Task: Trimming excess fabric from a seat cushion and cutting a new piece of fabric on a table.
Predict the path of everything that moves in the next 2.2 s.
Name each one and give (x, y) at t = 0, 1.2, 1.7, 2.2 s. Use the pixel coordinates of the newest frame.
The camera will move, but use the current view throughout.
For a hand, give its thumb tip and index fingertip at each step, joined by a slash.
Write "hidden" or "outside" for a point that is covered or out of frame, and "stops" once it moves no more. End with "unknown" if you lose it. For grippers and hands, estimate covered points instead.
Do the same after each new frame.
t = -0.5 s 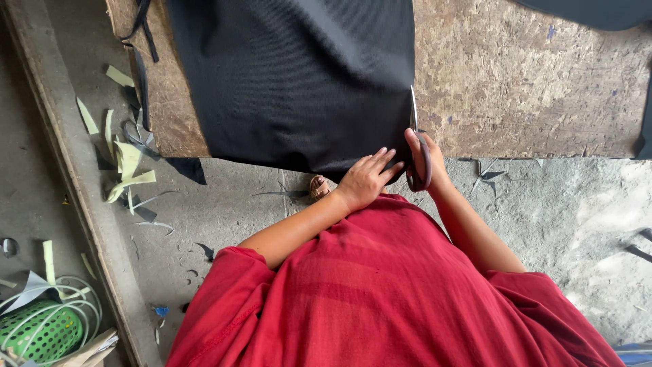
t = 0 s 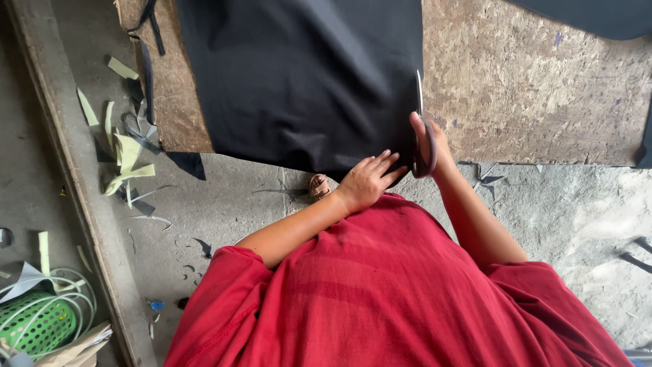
scissors with dark maroon handles: (422, 125) (424, 75) (419, 51) (422, 28)
left hand: (390, 179)/(406, 169) (380, 193)/(396, 179) (375, 191)/(393, 183) (368, 193)/(388, 186)
right hand: (409, 114)/(411, 125) (410, 63)/(414, 80) (405, 38)/(411, 64) (404, 10)/(409, 31)

